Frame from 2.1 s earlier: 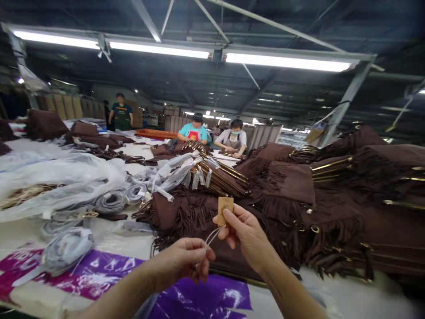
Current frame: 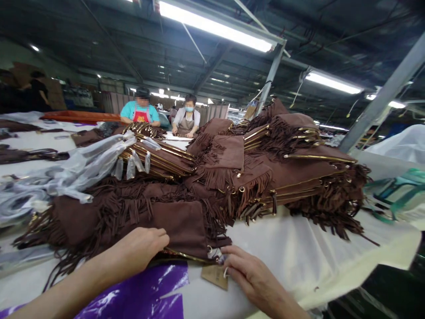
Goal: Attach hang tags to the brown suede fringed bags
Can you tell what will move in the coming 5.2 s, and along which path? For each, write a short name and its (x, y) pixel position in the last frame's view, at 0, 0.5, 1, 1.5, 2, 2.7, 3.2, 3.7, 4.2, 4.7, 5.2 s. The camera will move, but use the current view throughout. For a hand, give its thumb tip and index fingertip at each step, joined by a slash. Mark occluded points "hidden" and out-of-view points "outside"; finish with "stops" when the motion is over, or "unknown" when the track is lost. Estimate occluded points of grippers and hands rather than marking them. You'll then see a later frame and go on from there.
kraft paper hang tag with string: (214, 276) (180, 289) (138, 304) outside outside outside outside outside outside outside outside
brown suede fringed bag: (166, 229) (158, 241) (156, 243) (137, 245) (128, 244) (129, 247) (122, 248) (115, 251) (118, 254) (114, 254) (125, 247)
left hand: (152, 246)/(160, 255) (83, 256)/(76, 272) (47, 294)/(73, 273) (21, 311)/(67, 266) outside/(46, 299) outside/(34, 312) outside outside outside (38, 318)/(59, 315) outside

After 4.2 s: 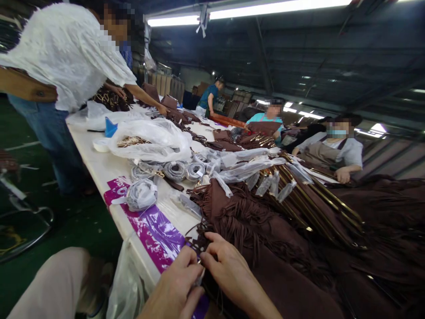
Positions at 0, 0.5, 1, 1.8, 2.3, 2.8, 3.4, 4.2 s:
kraft paper hang tag with string: (214, 313) (212, 313) (210, 313) (206, 313) (212, 285) (217, 260) (214, 236) (204, 256)
left hand: (193, 293)/(202, 291) (194, 256)/(201, 268) (188, 232)/(188, 239) (202, 246)/(200, 255) (203, 245)/(196, 253) (203, 234)/(194, 239) (197, 227)/(190, 235) (207, 257)/(200, 265)
right hand: (204, 253)/(204, 268) (204, 255)/(203, 271) (211, 255)/(204, 251) (204, 240)/(201, 248) (194, 318)/(193, 315) (228, 259)/(223, 275) (233, 236)/(225, 244) (207, 248)/(205, 265)

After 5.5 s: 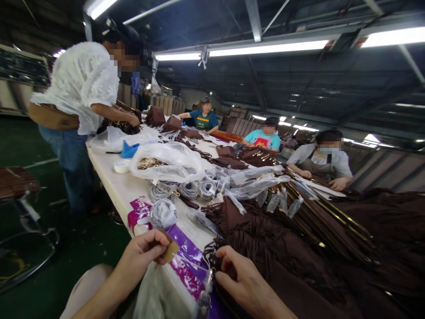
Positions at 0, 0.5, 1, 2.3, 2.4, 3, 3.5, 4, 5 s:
kraft paper hang tag with string: (167, 249) (175, 228) (173, 256) stops
brown suede fringed bag: (276, 288) (276, 288) (276, 288) (276, 288) (276, 288) (289, 306) (303, 310) (297, 302) (297, 302)
left hand: (169, 245)/(165, 246) (177, 226)/(173, 225) (154, 222)/(166, 212) (288, 306)/outside outside (258, 283)/(252, 288) (263, 254)/(254, 263) (257, 248)/(248, 254) (245, 259)/(255, 266)
right hand: (222, 274)/(216, 263) (221, 289)/(209, 269) (196, 236)/(188, 239) outside/(283, 284) outside/(287, 312) outside outside (282, 294)/(282, 312) (262, 281)/(256, 274)

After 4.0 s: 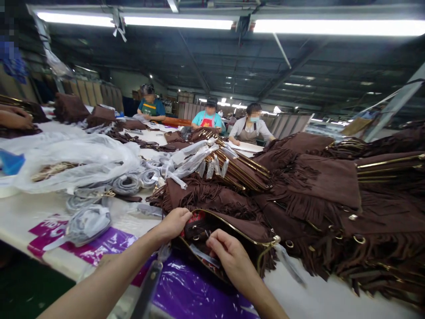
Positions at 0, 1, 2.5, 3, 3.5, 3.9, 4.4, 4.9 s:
brown suede fringed bag: (229, 237) (230, 238) hidden (225, 232) (234, 243) (236, 242) (237, 242) (247, 244)
coiled wrapped strap with gold clasp: hidden hidden (149, 182) (162, 227) (182, 223) (186, 225) (189, 230) (198, 231)
left hand: (194, 214)/(188, 223) (184, 228)/(193, 229) (148, 181)/(155, 175) (170, 216)/(173, 220) (183, 221)/(185, 225) (184, 222)/(188, 225) (190, 220)/(195, 224) (201, 217)/(205, 225)
right hand: (208, 239)/(209, 253) (198, 238)/(194, 235) unknown

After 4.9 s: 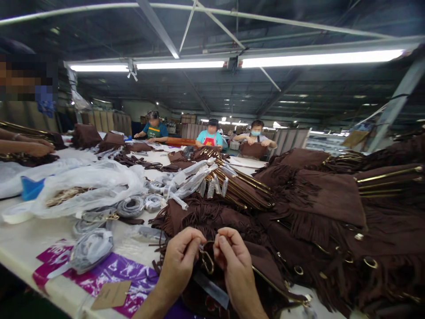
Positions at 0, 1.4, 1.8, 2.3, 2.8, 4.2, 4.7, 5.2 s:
brown suede fringed bag: (249, 270) (249, 272) (247, 272) (248, 273) (244, 280) (239, 287) (234, 273) (227, 276)
coiled wrapped strap with gold clasp: (197, 255) (188, 269) (176, 258) (175, 258) (178, 266) hidden (227, 290) hidden
left hand: (200, 239)/(205, 249) (204, 245)/(203, 257) (206, 254)/(205, 247) (207, 258)/(207, 252) (183, 238)/(184, 235) (195, 315)/(209, 310) (195, 264)/(198, 275) (182, 303)/(195, 300)
right hand: (218, 238)/(217, 237) (212, 243)/(210, 246) (208, 248)/(206, 255) (208, 255)/(205, 263) (189, 287)/(181, 272) unknown

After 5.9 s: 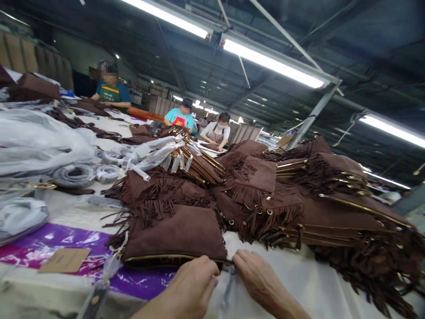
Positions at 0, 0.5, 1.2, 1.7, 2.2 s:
left hand: (215, 288)/(221, 285) (202, 254)/(207, 251) (144, 194)/(150, 189) unknown
right hand: (242, 268)/(236, 273) (219, 249)/(224, 262) unknown

